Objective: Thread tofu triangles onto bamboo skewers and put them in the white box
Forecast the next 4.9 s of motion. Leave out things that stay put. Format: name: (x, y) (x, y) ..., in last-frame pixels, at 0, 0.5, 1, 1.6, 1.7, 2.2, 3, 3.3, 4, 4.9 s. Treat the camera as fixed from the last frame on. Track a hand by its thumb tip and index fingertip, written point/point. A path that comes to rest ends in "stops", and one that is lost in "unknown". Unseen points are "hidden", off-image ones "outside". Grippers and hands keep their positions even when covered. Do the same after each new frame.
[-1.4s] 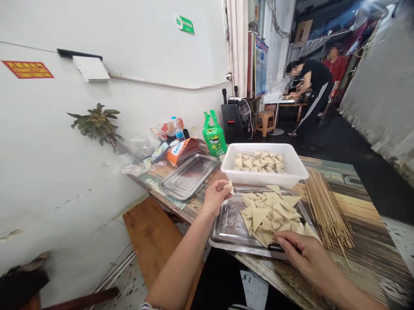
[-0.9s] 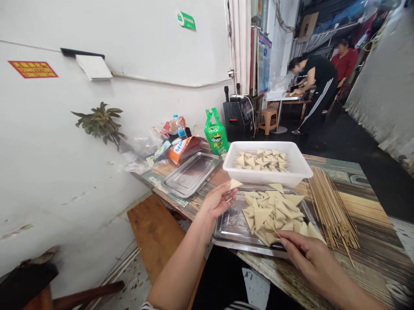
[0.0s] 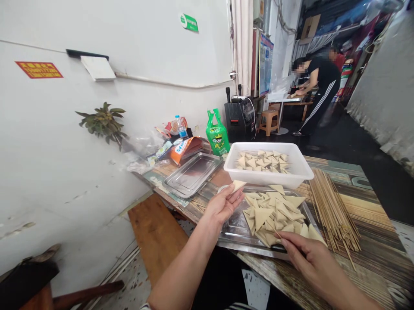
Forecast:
bamboo skewer: (257, 210) (257, 210) (258, 210) (257, 210) (256, 210) (256, 210) (260, 206) (262, 207) (265, 204) (263, 207)
pale tofu triangle: (262, 216) (262, 216) (262, 216) (262, 215) (262, 215) (262, 214) (264, 210) (268, 209) (278, 216) (273, 221)
pale tofu triangle: (238, 185) (238, 185) (242, 186) (240, 189) (241, 189) (245, 191) (251, 191) (253, 189) (255, 187) (263, 207)
left hand: (234, 186)/(233, 185) (234, 187)/(234, 185) (239, 190)/(236, 189) (237, 187)/(237, 187) (238, 187)/(237, 187) (241, 189)/(241, 190) (247, 190)/(248, 190) (262, 201)/(264, 202) (271, 206)/(274, 208) (258, 197)/(262, 198)
right hand: (282, 242)/(271, 233) (282, 242)/(271, 233) (283, 240)/(272, 233) (282, 242)/(272, 234) (282, 243)/(272, 235) (282, 242)/(272, 233) (283, 236)/(272, 228) stops

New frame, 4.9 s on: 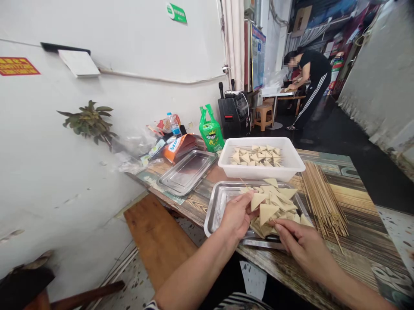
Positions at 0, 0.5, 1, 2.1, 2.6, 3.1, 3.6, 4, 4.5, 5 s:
bamboo skewer: (257, 201) (273, 192) (274, 191) (251, 211) (252, 209) stops
pale tofu triangle: (267, 213) (280, 201) (279, 201) (264, 222) (264, 221) stops
pale tofu triangle: (257, 201) (272, 187) (271, 187) (251, 211) (253, 210) (253, 209) (253, 209) (253, 209) (253, 208) (254, 206)
pale tofu triangle: hidden hidden hidden (230, 186) (232, 184) (234, 184) (235, 185) (236, 185) (240, 185) (244, 189)
left hand: (253, 191)/(257, 191) (249, 201)/(249, 195) (249, 204)/(248, 199) (227, 186)/(226, 185) (227, 184)/(227, 184) (230, 185)/(229, 183) (231, 180)/(232, 180) (233, 182)/(233, 181) (236, 183)/(236, 182) (241, 186)/(242, 185)
right hand: (277, 226)/(268, 222) (289, 216)/(281, 212) (289, 217)/(280, 213) (275, 237)/(264, 232) (276, 236)/(265, 231) (275, 236)/(265, 229) stops

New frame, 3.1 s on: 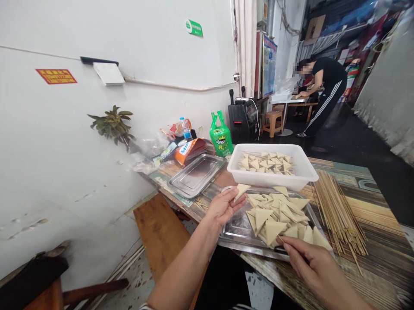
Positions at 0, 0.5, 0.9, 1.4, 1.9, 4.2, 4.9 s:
pale tofu triangle: (242, 189) (243, 191) (245, 191) (249, 192) (253, 196) hidden hidden
left hand: (238, 191)/(237, 188) (239, 186)/(241, 186) (242, 187)/(242, 186) (245, 189)/(245, 188) (250, 192)/(251, 191) (253, 217)/(254, 211) (297, 203)/(290, 208)
right hand: (285, 247)/(274, 239) (284, 247)/(273, 239) (284, 249)/(274, 240) (285, 250)/(277, 240) (285, 248)/(276, 237) (342, 182)/(345, 180) (334, 182)/(336, 186)

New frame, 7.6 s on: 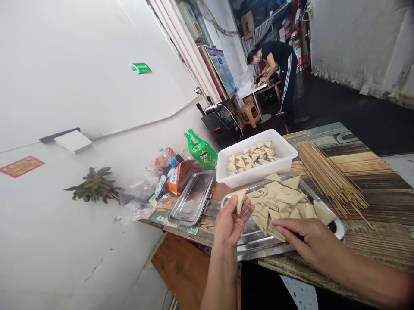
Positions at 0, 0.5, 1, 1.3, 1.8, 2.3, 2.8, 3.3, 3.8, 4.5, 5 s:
bamboo skewer: (257, 213) (258, 211) (258, 212) (259, 211) (257, 216) (266, 198) (268, 195) (266, 197) (263, 206) (253, 219) (254, 218)
pale tofu triangle: (240, 198) (245, 198) (247, 201) (253, 202) (238, 202) (272, 200) (273, 197) (272, 199) (269, 209) (268, 227) (268, 227)
pale tofu triangle: hidden hidden hidden hidden hidden hidden hidden (256, 214) (246, 206) (225, 197) (226, 197)
left hand: (236, 198)/(236, 198) (240, 198)/(241, 196) (243, 201)/(244, 200) (249, 202)/(251, 201) (233, 199)/(236, 198) (254, 201)/(251, 193) (266, 227)/(262, 211) (256, 224)/(254, 205) (246, 208)/(247, 206) (223, 198)/(225, 197) (223, 197)/(226, 196)
right hand: (280, 228)/(267, 228) (281, 229)/(270, 229) (281, 233)/(273, 238) (282, 230)/(269, 226) (281, 231)/(274, 238) (288, 209)/(279, 212) (288, 206)/(282, 211) (287, 209)/(279, 212) (283, 220)/(277, 225) (280, 235)/(281, 248) (280, 235)/(281, 248)

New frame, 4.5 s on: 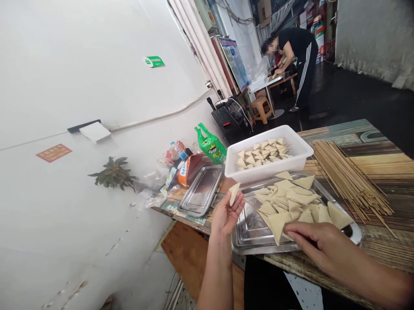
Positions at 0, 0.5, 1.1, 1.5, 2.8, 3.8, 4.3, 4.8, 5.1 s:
bamboo skewer: (261, 215) (262, 215) (263, 215) (263, 214) (264, 211) (279, 187) (278, 189) (278, 189) (275, 196)
pale tofu triangle: (277, 225) (277, 225) (277, 225) (277, 222) (277, 220) (289, 194) (287, 195) (287, 196) (285, 201)
pale tofu triangle: (234, 192) (235, 192) (235, 192) (241, 192) (242, 191) (276, 184) (275, 186) (274, 187) (271, 192)
pale tofu triangle: hidden hidden hidden hidden hidden hidden hidden (262, 211) (251, 196)
left hand: (231, 193)/(234, 192) (232, 192)/(235, 191) (233, 192)/(235, 191) (238, 192)/(239, 190) (238, 190)/(238, 185) (259, 205)/(253, 193) (272, 217)/(268, 200) (268, 211)/(266, 209) (250, 195)/(247, 193)
right hand: (289, 234)/(290, 246) (290, 233)/(289, 246) (291, 234)/(287, 245) (291, 231)/(283, 238) (292, 231)/(283, 235) (301, 206)/(293, 208) (299, 207)/(291, 210) (299, 210)/(291, 213) (297, 211)/(290, 214)

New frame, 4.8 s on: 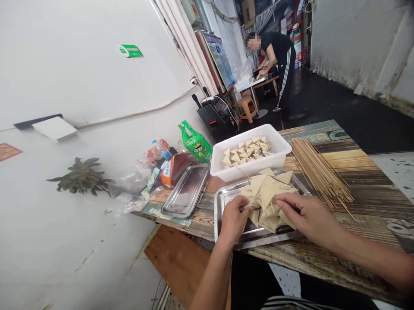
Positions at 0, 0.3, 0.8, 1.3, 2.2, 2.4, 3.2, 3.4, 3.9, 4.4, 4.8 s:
bamboo skewer: (260, 185) (258, 191) (252, 207) (253, 206) (252, 203) (251, 202) (254, 201) (254, 200) (258, 171) (233, 149) (233, 158)
pale tofu triangle: (268, 191) (266, 196) (267, 213) (267, 213) (265, 211) (265, 211) (266, 211) (266, 210) (272, 169) (242, 148) (241, 156)
pale tofu triangle: (257, 183) (254, 188) (252, 205) (253, 206) (252, 202) (252, 201) (253, 201) (254, 199) (258, 171) (233, 149) (232, 159)
pale tofu triangle: (246, 207) (236, 193) (222, 188) (224, 188) (228, 185) (228, 184) (235, 186) (240, 188) (247, 171) (225, 150) (223, 162)
left hand: (252, 206)/(251, 205) (235, 192)/(232, 190) (218, 186)/(220, 185) (221, 186)/(222, 185) (223, 181)/(225, 180) (224, 181)/(225, 180) (230, 183)/(232, 180) (236, 184)/(239, 182) (235, 194)/(235, 187) (221, 175)/(221, 171) (226, 159)/(225, 162)
right hand: (279, 203)/(272, 207) (277, 204)/(271, 208) (281, 223)/(273, 222) (279, 222)/(272, 221) (278, 222)/(269, 219) (277, 221)/(270, 220) (280, 225)/(271, 219) (278, 222)/(270, 218) (282, 171)/(280, 173) (247, 147)/(251, 151) (248, 153)/(252, 160)

